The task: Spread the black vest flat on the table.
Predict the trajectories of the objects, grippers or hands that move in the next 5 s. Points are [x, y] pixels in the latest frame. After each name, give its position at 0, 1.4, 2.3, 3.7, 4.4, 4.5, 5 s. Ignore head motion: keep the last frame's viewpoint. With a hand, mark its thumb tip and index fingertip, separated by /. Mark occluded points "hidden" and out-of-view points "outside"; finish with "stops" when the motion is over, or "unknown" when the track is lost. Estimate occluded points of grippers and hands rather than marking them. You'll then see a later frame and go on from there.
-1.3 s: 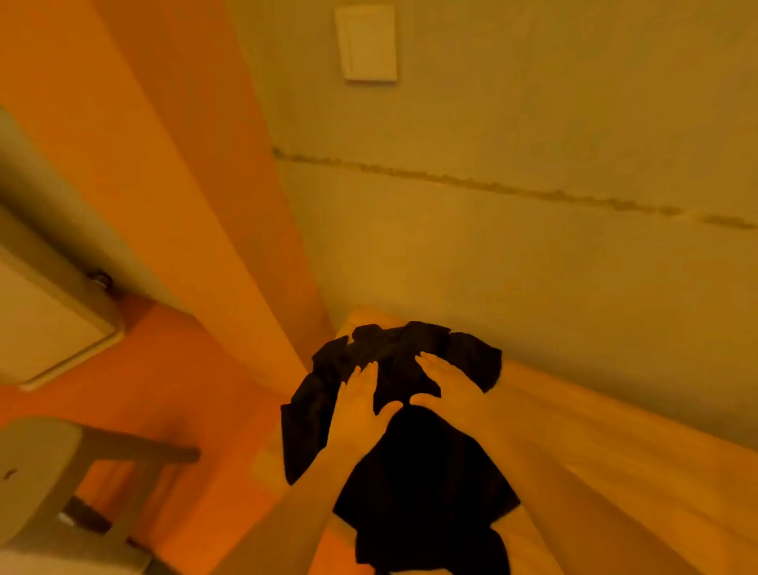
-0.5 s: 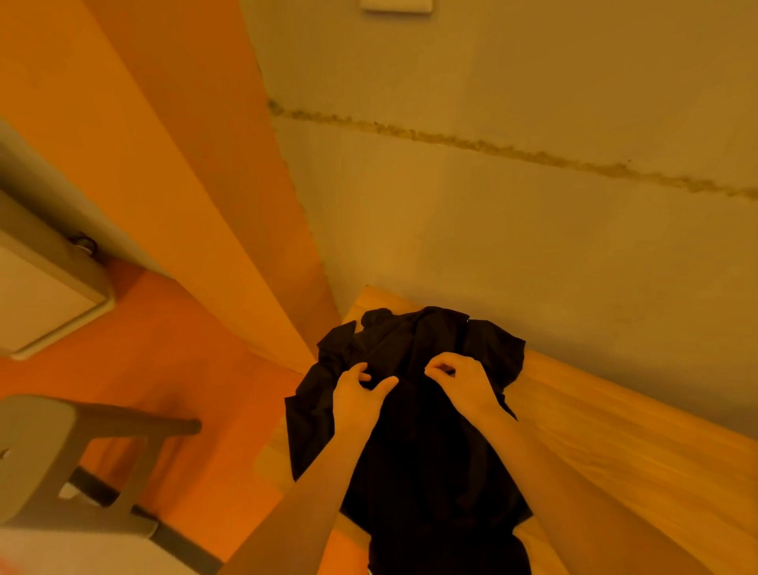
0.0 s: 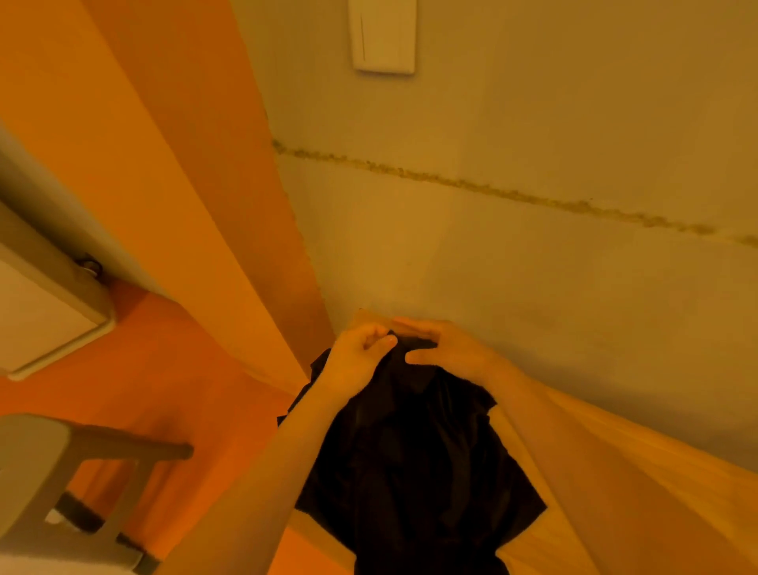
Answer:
black sleeveless vest: [409, 409] [740, 223] outside outside outside outside outside
left hand: [390, 335]/[391, 348] outside outside outside outside outside outside
right hand: [403, 359]/[389, 322] outside outside outside unknown

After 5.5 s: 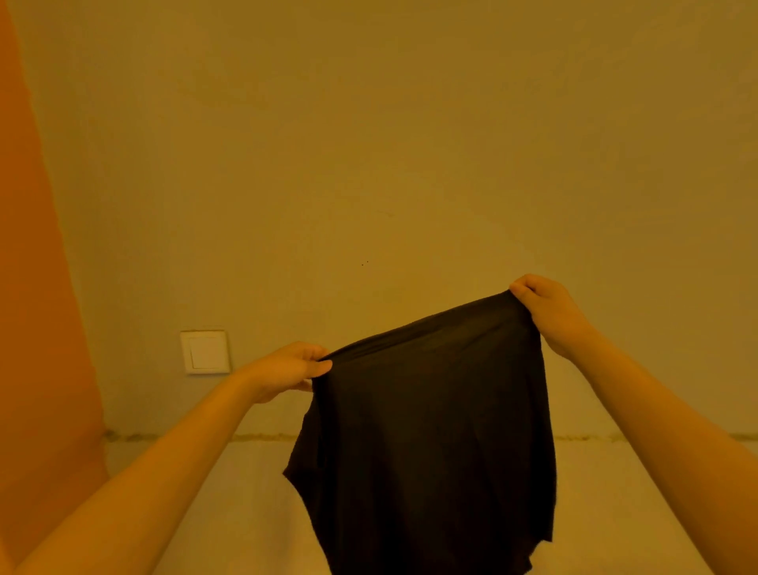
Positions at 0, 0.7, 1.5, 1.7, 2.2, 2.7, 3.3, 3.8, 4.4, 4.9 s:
black sleeveless vest: [432, 445] [436, 455] [443, 431] [442, 431] [451, 435] [448, 438] [457, 466] [481, 442] outside outside
left hand: [333, 365]/[344, 375] [322, 347]/[319, 353] [305, 322]/[296, 323] [307, 317]/[292, 318] [303, 309]/[309, 313] [305, 307]/[316, 301] [317, 341]/[322, 336] [337, 318]/[339, 313] outside unknown
right hand: [511, 282]/[503, 299] [555, 315]/[552, 319] [585, 304]/[584, 300] [591, 301]/[594, 298] [599, 306]/[594, 301] [602, 303]/[593, 298] [587, 341]/[585, 341] [595, 309]/[594, 312] outside unknown

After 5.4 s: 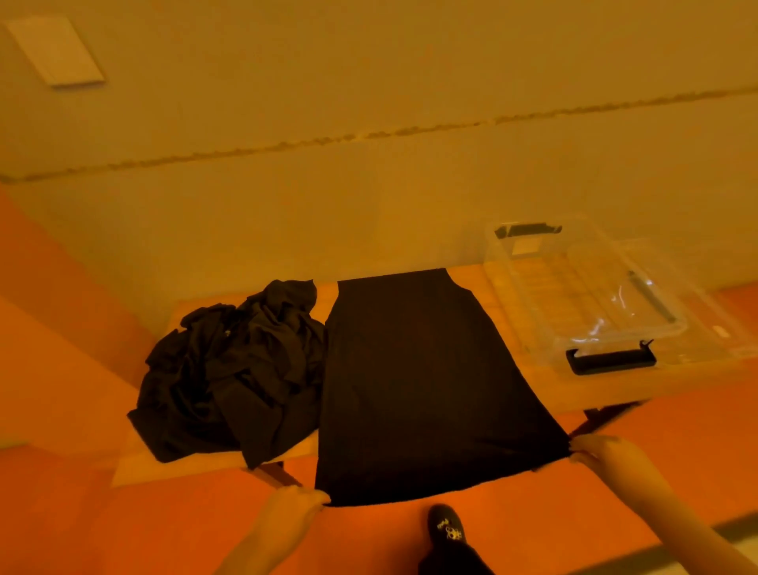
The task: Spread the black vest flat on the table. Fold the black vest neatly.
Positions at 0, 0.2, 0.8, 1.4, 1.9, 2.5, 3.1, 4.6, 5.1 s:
black sleeveless vest: [420, 391] [419, 388] [426, 383] [431, 398] [423, 359] [415, 322] [416, 332] [418, 334] [411, 347]
left hand: [325, 511]/[339, 497] [328, 495]/[338, 488] [313, 484]/[319, 499] [309, 404]/[314, 415] [306, 322]/[310, 329] [329, 271]/[319, 265] [334, 341]/[320, 343] [355, 365]/[355, 354] [340, 392]/[338, 376]
right hand: [571, 463]/[565, 461] [571, 453]/[568, 452] [594, 444]/[583, 444] [590, 375]/[584, 382] [549, 288]/[544, 298] [458, 237]/[456, 233] [443, 304]/[451, 295] [496, 363]/[510, 346] [519, 372]/[519, 382]

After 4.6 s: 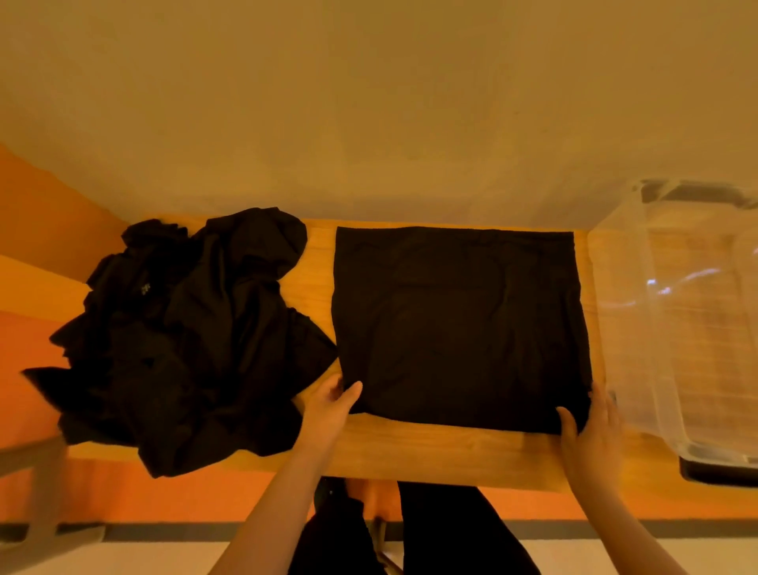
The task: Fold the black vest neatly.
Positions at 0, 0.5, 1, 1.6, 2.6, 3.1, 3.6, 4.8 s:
black sleeveless vest: [459, 326] [445, 345] [445, 367] [448, 363] [448, 363] [439, 371] [442, 370] [449, 494]
left hand: [362, 379]/[365, 364] [336, 413]/[339, 383] [319, 433]/[305, 424] [393, 300]/[385, 267] [367, 448]/[358, 404] [325, 484]/[347, 462] [321, 390]/[323, 386] [109, 354]/[144, 328]
right hand: [560, 406]/[588, 383] [591, 433]/[586, 449] [603, 467]/[607, 442] [495, 295]/[503, 264] [523, 428]/[534, 392] [590, 524]/[575, 472] [631, 450]/[611, 440] outside

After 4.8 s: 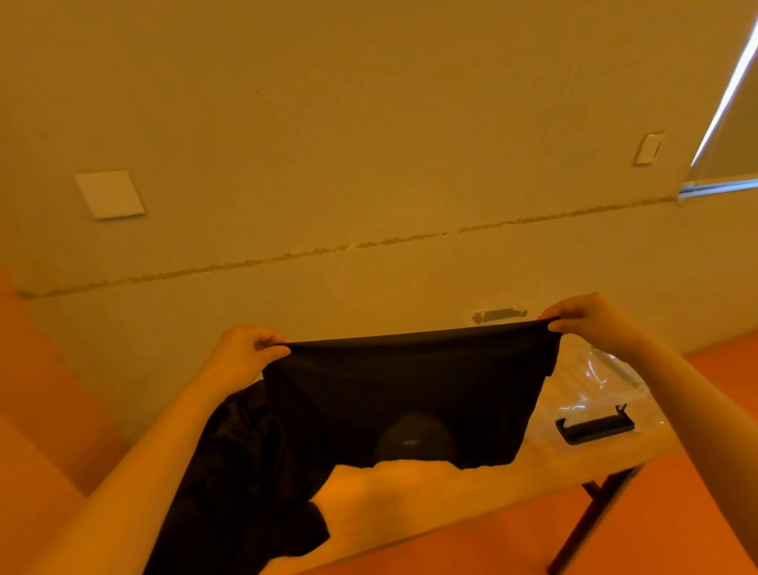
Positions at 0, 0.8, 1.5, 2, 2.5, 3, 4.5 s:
black sleeveless vest: [415, 397] [405, 405] [407, 429] stops
left hand: [286, 346]/[291, 343] [312, 351]/[315, 351] [354, 429]/[339, 416] [367, 508]/[347, 487] [377, 504]/[355, 488] [328, 409]/[323, 409] [321, 374]/[313, 371]
right hand: [553, 329]/[538, 320] [481, 321]/[473, 319] [427, 383]/[434, 377] [446, 465]/[450, 455] [470, 482]/[470, 457] [424, 385]/[425, 369] [440, 348]/[445, 350]

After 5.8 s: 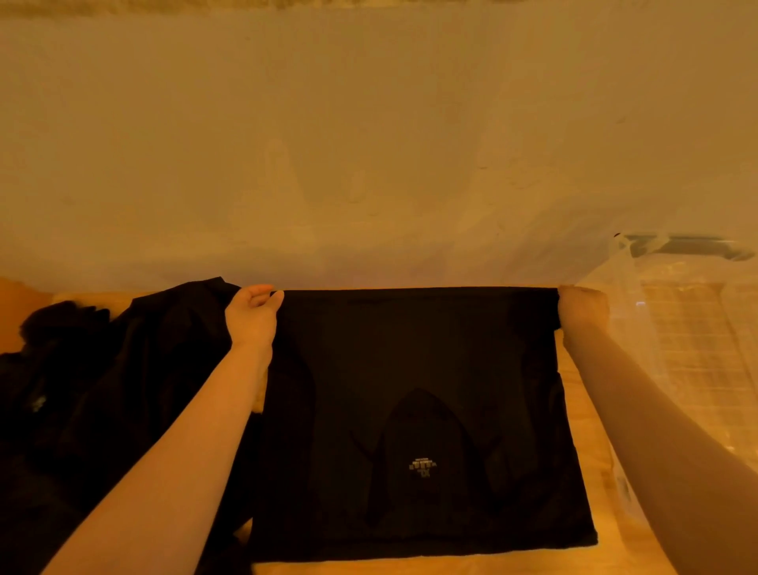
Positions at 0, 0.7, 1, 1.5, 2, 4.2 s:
left hand: [279, 292]/[271, 286] [295, 299]/[278, 284] [348, 326]/[332, 290] [386, 465]/[371, 412] outside/[355, 536] [299, 348]/[294, 348]
right hand: [562, 288]/[549, 292] [554, 300]/[558, 276] [503, 305]/[522, 275] [460, 427]/[474, 377] outside/[511, 507] [561, 353]/[569, 344]

